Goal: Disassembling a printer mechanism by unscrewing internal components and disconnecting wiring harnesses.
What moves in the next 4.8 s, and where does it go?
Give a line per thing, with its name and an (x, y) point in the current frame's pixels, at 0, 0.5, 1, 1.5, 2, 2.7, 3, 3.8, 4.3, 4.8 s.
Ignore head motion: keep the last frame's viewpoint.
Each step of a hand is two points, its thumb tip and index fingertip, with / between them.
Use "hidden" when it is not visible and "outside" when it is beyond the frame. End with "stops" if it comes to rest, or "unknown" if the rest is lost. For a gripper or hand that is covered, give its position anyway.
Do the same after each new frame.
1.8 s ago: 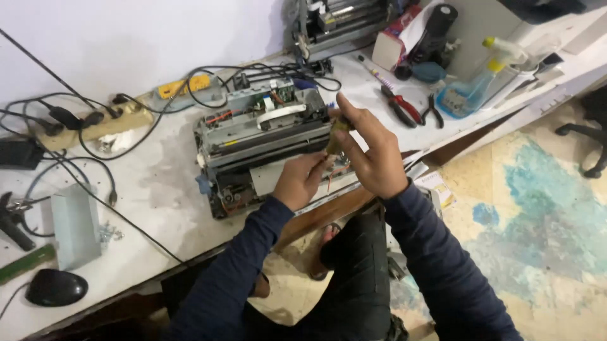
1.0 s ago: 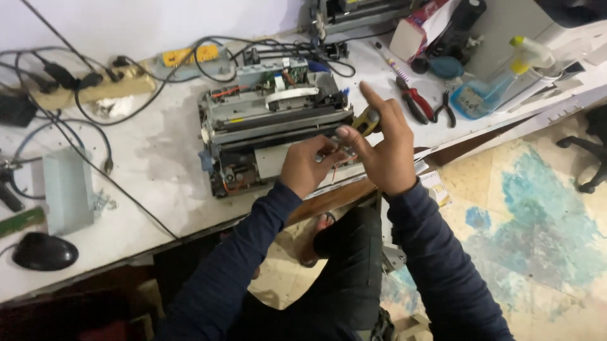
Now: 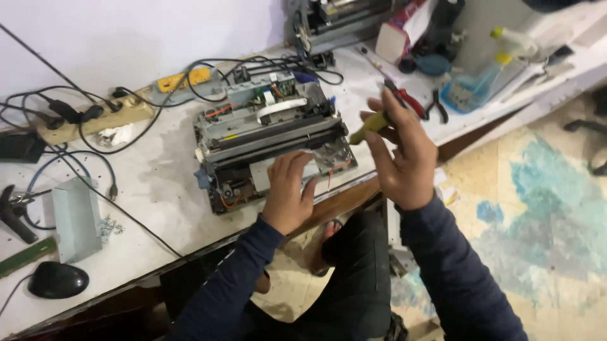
yellow-handled screwdriver: (364, 132) (435, 144) (453, 159) (441, 155) (441, 153) (421, 149) (401, 149) (379, 151) (362, 147) (356, 144)
left hand: (316, 176)/(314, 158) (337, 174)/(326, 172) (322, 152)/(325, 162) (321, 156)/(319, 163) (334, 161)/(324, 168) (331, 161)/(324, 167) (331, 163)/(323, 169) (325, 159)/(322, 164) (330, 158)/(323, 165) (322, 161)/(314, 167)
right hand: (369, 134)/(388, 92) (455, 144)/(497, 112) (472, 160)/(515, 131) (453, 158)/(491, 126) (454, 156)/(491, 127) (429, 153)/(462, 120) (405, 152)/(433, 121) (377, 157)/(391, 126) (358, 154)/(363, 124) (353, 151)/(355, 120)

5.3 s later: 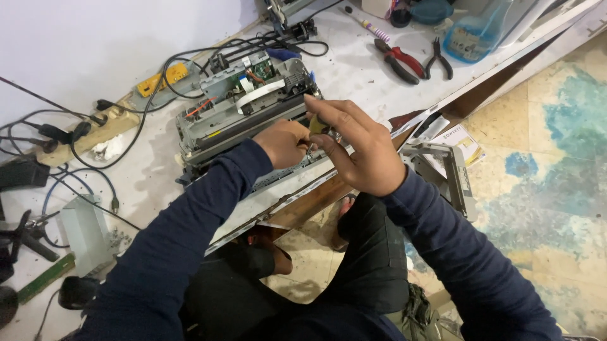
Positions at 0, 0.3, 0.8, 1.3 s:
left hand: (303, 143)/(302, 155) (306, 150)/(306, 151) (309, 150)/(305, 153) (316, 139)/(311, 134)
right hand: (316, 136)/(308, 100) (311, 133)/(301, 100) (299, 136)/(293, 105) (273, 138)/(288, 117)

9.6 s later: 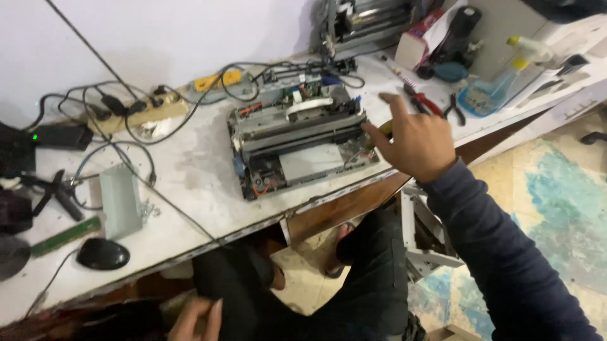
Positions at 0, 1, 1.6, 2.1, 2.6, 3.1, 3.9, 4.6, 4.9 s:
yellow-handled screwdriver: (377, 134) (472, 220) (433, 221) (426, 235) (437, 241) (400, 166) (392, 201) (407, 182) (365, 235)
open printer mechanism: (302, 140) (302, 140) (302, 140) (302, 140) (302, 140) (303, 136) (310, 161) (310, 161) (320, 165)
left hand: (218, 303)/(219, 317) (362, 167)/(359, 158) (380, 179)/(361, 161) (385, 182)/(364, 168) (326, 204)/(323, 195) (257, 191)/(241, 189) (241, 188)/(242, 200) (285, 243)/(260, 223) (294, 237)/(277, 223)
right hand: (366, 125)/(384, 96) (498, 219)/(511, 219) (451, 220)/(459, 216) (443, 230)/(453, 226) (457, 223)/(450, 223) (384, 162)/(387, 160) (376, 205)/(377, 208) (389, 195)/(377, 180) (349, 227)/(355, 206)

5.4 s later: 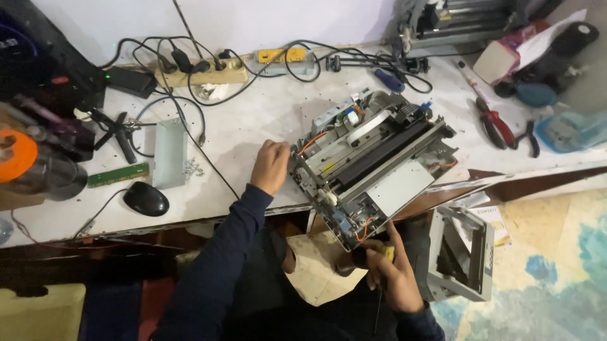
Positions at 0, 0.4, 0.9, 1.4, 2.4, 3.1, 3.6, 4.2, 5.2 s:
yellow-handled screwdriver: (386, 263) (382, 264) (384, 264) (385, 264) (380, 262) (380, 265) (388, 262) (380, 255) (399, 284)
open printer mechanism: (372, 168) (372, 169) (373, 169) (372, 168) (372, 169) (372, 165) (371, 166) (371, 163) (368, 182)
left hand: (287, 145)/(284, 162) (286, 150)/(292, 151) (286, 152)/(290, 147) (288, 148)/(292, 158) (285, 150)/(292, 149) (280, 158)/(290, 148) (283, 155)/(290, 143) (281, 154)/(289, 146) (282, 188)/(289, 177)
right hand: (372, 252)/(391, 220) (367, 259)/(391, 220) (367, 259)/(388, 220) (368, 258)/(389, 220) (363, 258)/(388, 218) (361, 258)/(389, 221) (371, 248)/(390, 220) (356, 243)/(389, 221) (383, 275)/(399, 238)

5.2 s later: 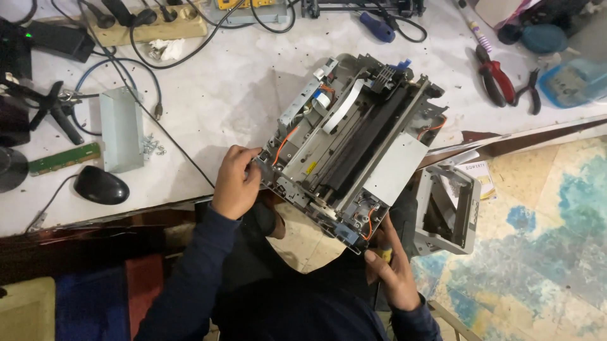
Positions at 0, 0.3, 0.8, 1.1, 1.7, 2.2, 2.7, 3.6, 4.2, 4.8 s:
yellow-handled screwdriver: (384, 260) (402, 262) (418, 232) (419, 202) (412, 197) (423, 115) (452, 93) (386, 77) stops
open printer mechanism: (351, 152) (352, 152) (333, 145) (324, 133) (335, 131) (322, 127) (343, 129) (315, 111) stops
left hand: (255, 163)/(262, 149) (258, 183)/(265, 174) (275, 227)/(249, 192) (286, 228)/(258, 194) (324, 224)/(311, 207) (382, 207)/(374, 190) (314, 231)/(327, 214) (248, 148)/(248, 141) (252, 149)/(251, 139) (254, 149)/(254, 134)
right hand: (367, 253)/(385, 211) (387, 253)/(397, 209) (419, 221)/(415, 182) (418, 196)/(421, 160) (392, 193)/(391, 172) (408, 128)/(402, 120) (421, 91)/(422, 88) (272, 137)/(282, 131) (268, 135)/(278, 131) (265, 130)/(273, 130)

